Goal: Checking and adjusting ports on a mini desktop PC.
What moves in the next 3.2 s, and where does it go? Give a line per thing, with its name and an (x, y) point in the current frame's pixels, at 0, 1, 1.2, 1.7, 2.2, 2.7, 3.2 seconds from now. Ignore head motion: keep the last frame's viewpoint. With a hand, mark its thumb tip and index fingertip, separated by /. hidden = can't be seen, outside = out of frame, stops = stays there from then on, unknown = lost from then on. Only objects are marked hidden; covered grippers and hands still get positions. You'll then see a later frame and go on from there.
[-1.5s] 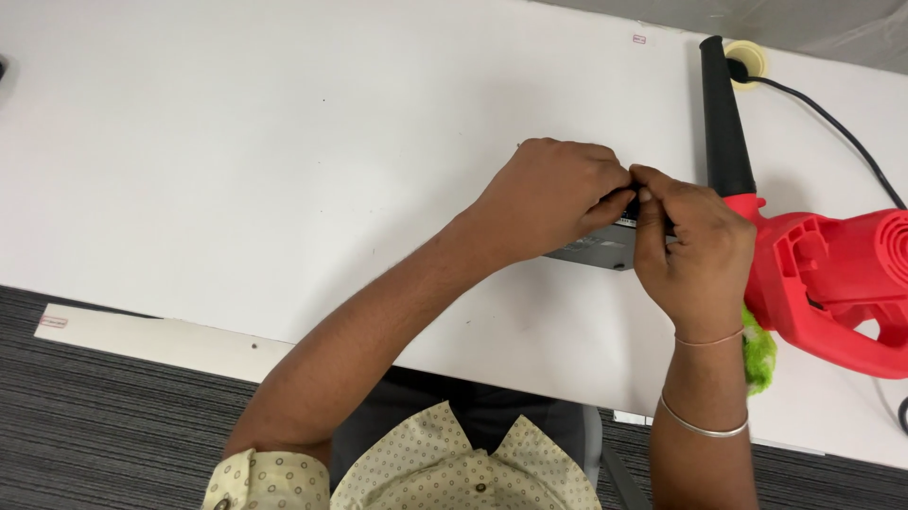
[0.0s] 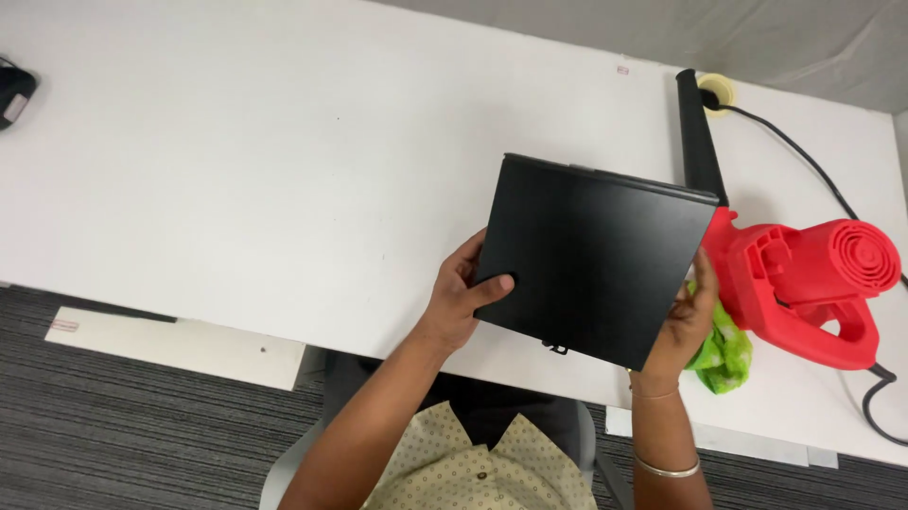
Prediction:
black mini desktop PC: (593, 261) (594, 297) (602, 313) (627, 249) (590, 237) (583, 236) (580, 234)
left hand: (514, 282)/(514, 232) (533, 251)/(528, 226) (531, 256)/(523, 234) (585, 264)/(548, 231) (547, 196)/(517, 187) (529, 208)/(513, 183) (533, 203)/(513, 180)
right hand: (674, 281)/(683, 245) (630, 323)/(634, 347) (638, 339)/(639, 359) (642, 279)/(688, 218) (629, 235)/(634, 210) (628, 238)/(649, 203) (631, 237)/(650, 206)

